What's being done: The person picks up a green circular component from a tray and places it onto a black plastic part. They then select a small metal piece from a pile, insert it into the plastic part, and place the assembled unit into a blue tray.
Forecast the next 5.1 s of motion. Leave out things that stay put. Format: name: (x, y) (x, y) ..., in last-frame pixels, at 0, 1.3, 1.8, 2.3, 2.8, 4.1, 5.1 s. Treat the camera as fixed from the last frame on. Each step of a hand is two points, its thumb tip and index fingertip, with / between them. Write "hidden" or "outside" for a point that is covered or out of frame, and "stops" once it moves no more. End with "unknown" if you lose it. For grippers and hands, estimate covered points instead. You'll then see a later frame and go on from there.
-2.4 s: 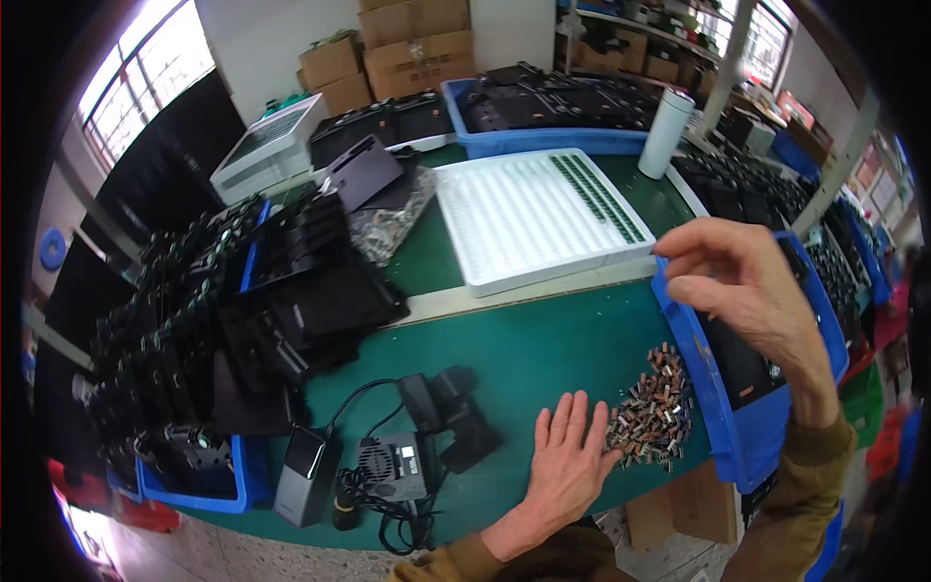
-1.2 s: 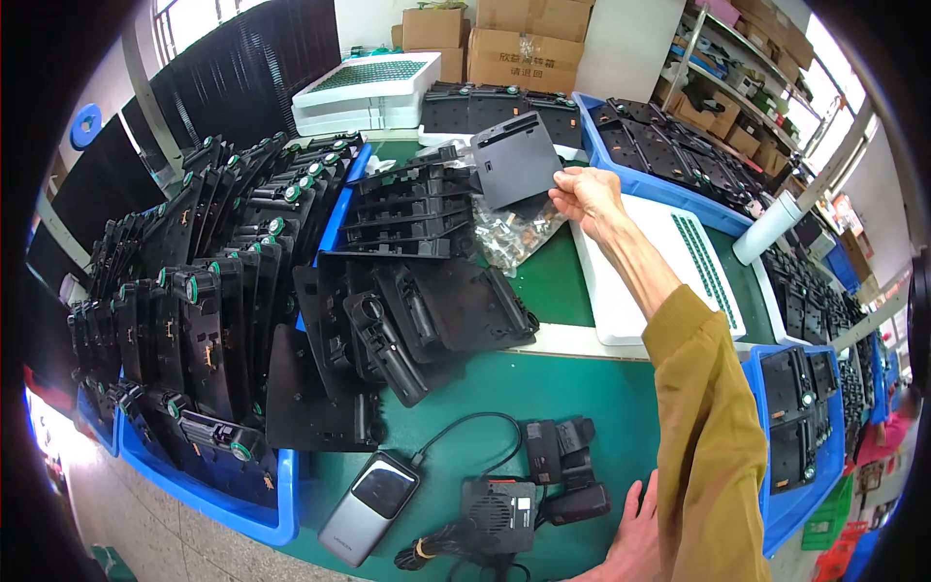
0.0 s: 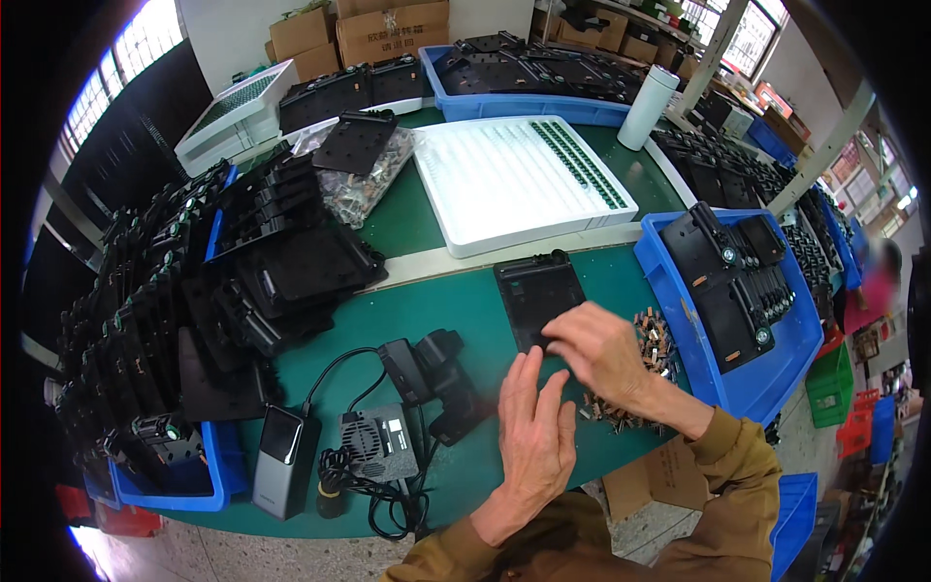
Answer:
green circular component: hidden hidden (593, 166) (568, 248) (556, 254) stops
left hand: (569, 405)/(561, 379) (585, 433)/(569, 386) (587, 434)/(571, 386) (582, 423)/(568, 376) unknown
right hand: (560, 345)/(555, 325) (591, 185)/(587, 181) (601, 172)/(596, 163) (569, 254)/(562, 243) (559, 262)/(557, 246) (564, 261)/(553, 246) (593, 388)/(586, 374)

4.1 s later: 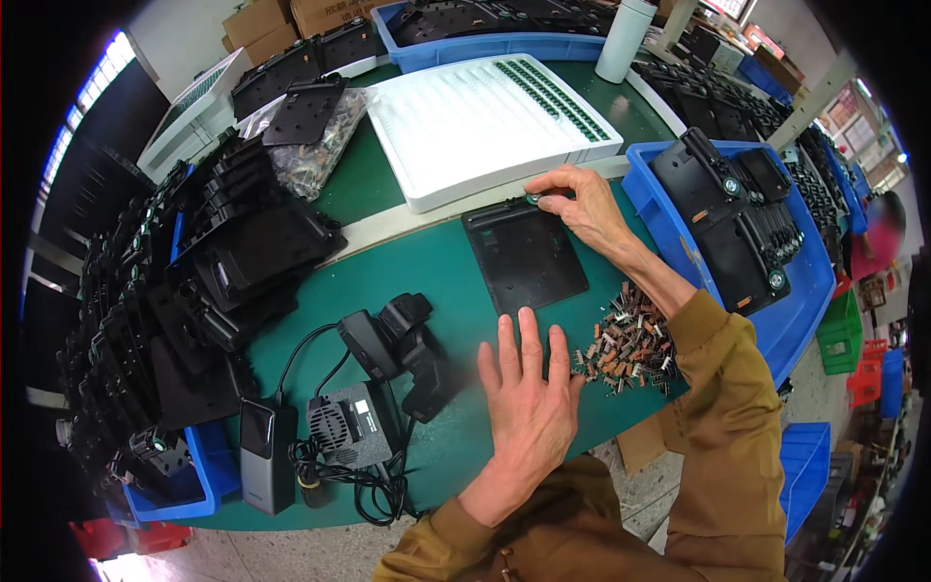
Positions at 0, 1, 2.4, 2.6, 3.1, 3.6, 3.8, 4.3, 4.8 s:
small copper-colored metal clip: hidden hidden (573, 280) (568, 239) (559, 234) stops
left hand: (574, 383)/(555, 332) (539, 378)/(535, 324) stops
right hand: (544, 203)/(530, 188) (587, 343)/(578, 328) (579, 292)/(571, 276) (574, 247)/(567, 235) (562, 241)/(559, 229) (564, 242)/(559, 230) (562, 241)/(556, 229) (563, 247)/(557, 230) (553, 207)/(545, 181)

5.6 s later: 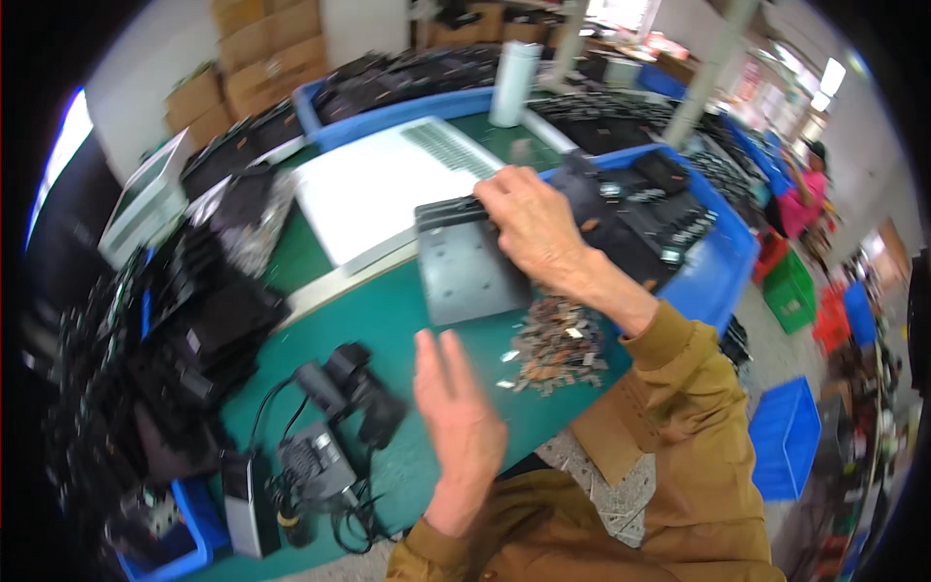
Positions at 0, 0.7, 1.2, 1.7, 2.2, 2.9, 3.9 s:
black plastic plate: (471, 262) (715, 221) (654, 177) (647, 178) (652, 171) stops
black plastic plate: (244, 198) (244, 198) (244, 198) (244, 198) (244, 198) (244, 198) (274, 186)
small copper-colored metal clip: (634, 249) (729, 240) (672, 194) (664, 195) hidden hidden hidden
left hand: (473, 397)/(444, 337) (460, 407)/(442, 350) (469, 408)/(445, 361) (468, 407)/(447, 364) (464, 416)/(450, 368) (505, 402)/(491, 355) (518, 400)/(497, 362)
right hand: (508, 220)/(483, 196) (743, 225)/(745, 215) (682, 182)/(686, 178) (673, 180)/(676, 178) (697, 158)/(700, 150) (322, 294)/(319, 279) (311, 187)/(316, 183)

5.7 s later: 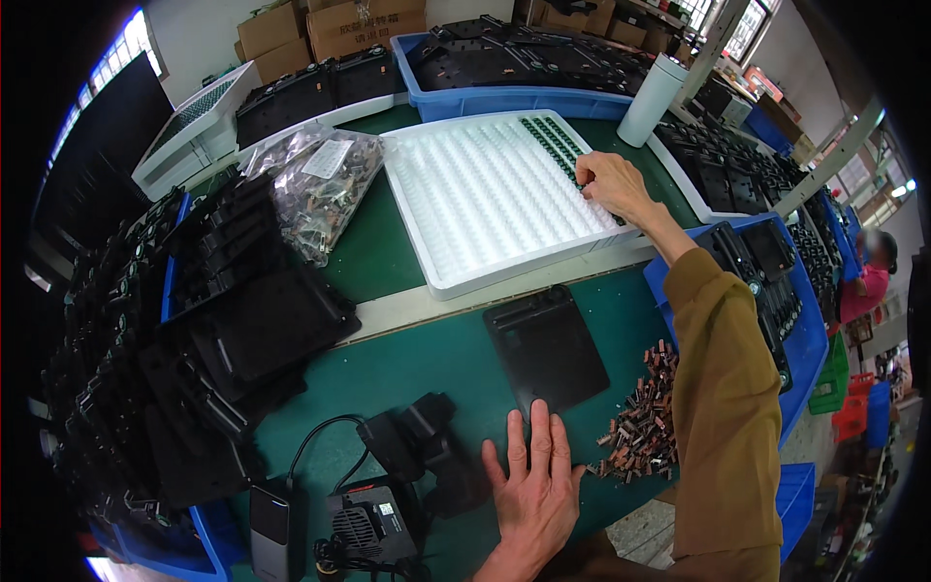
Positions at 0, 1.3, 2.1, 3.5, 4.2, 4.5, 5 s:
green circular component: (582, 186) (559, 291) stops
small copper-colored metal clip: hidden hidden hidden (595, 426) (595, 411) (600, 409) (594, 380)
right hand: (587, 192)/(590, 182) (561, 291)/(558, 274) (565, 284)/(555, 267) (605, 429)/(596, 416) (603, 415)/(596, 401) (612, 413)/(600, 398) (610, 379)/(603, 376)

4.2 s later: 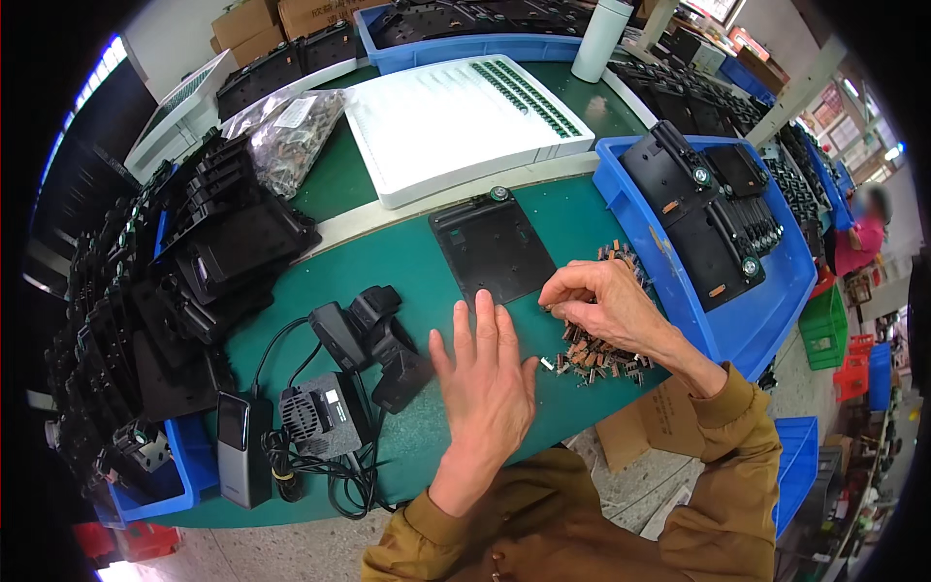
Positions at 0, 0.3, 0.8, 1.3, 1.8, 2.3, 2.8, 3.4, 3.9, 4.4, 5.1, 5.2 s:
small copper-colored metal clip: (548, 307) (549, 298) (545, 276) (538, 259) (513, 215) (507, 219) (501, 220) (542, 217) (532, 230) stops
right hand: (557, 311)/(549, 298) (560, 301)/(548, 288) (560, 274)/(553, 272) (540, 260)/(543, 254) (529, 231)/(530, 223) (515, 222)/(521, 216) (507, 224)/(511, 215) (542, 226)/(542, 214) (532, 236)/(532, 225) (535, 232)/(530, 225) (516, 216)/(512, 186) (516, 216)/(510, 187)

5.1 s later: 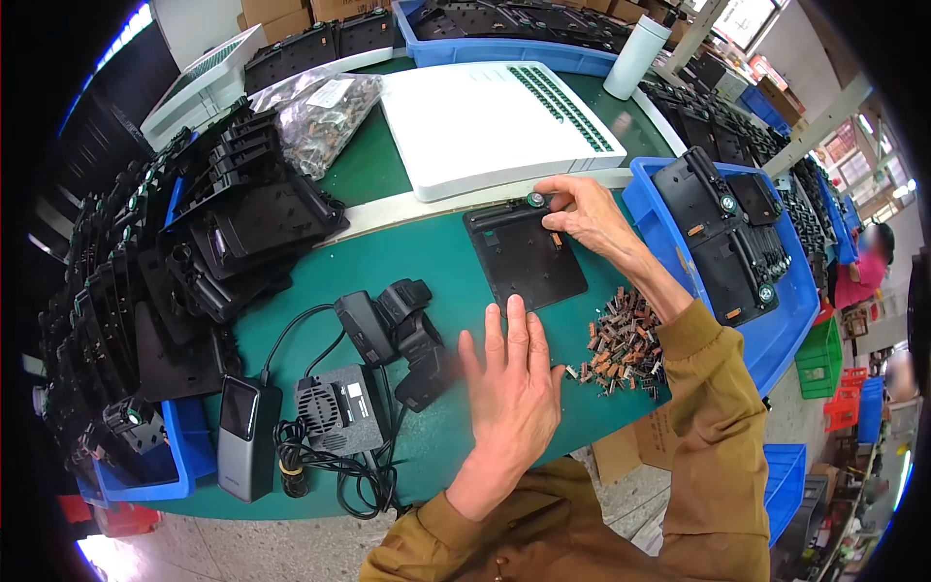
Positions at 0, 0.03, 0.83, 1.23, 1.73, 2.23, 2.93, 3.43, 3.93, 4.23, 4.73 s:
black plastic plate: (524, 255) (524, 255) (550, 248) (760, 268) (774, 215) (745, 197) stops
black plastic plate: (272, 223) (272, 223) (272, 223) (272, 223) (272, 223) (272, 223) (272, 223) (272, 223) (272, 223) (271, 214) (402, 146)
green circular component: (535, 199) (535, 199) (574, 194) (792, 235) (799, 233) hidden hidden hidden hidden hidden hidden
small copper-colored metal clip: (556, 239) (556, 239) (575, 241) (756, 272) (775, 239) (747, 217) (755, 219) hidden hidden hidden hidden
right hand: (545, 222)/(542, 192) (545, 223)/(541, 193) (569, 214)/(577, 189) (763, 244)/(772, 226) (789, 237)/(794, 240) (763, 216)/(769, 215) (771, 209)/(783, 205) (612, 217)/(589, 177) (347, 231)/(319, 200) (340, 227)/(321, 210) (492, 141)/(482, 133)

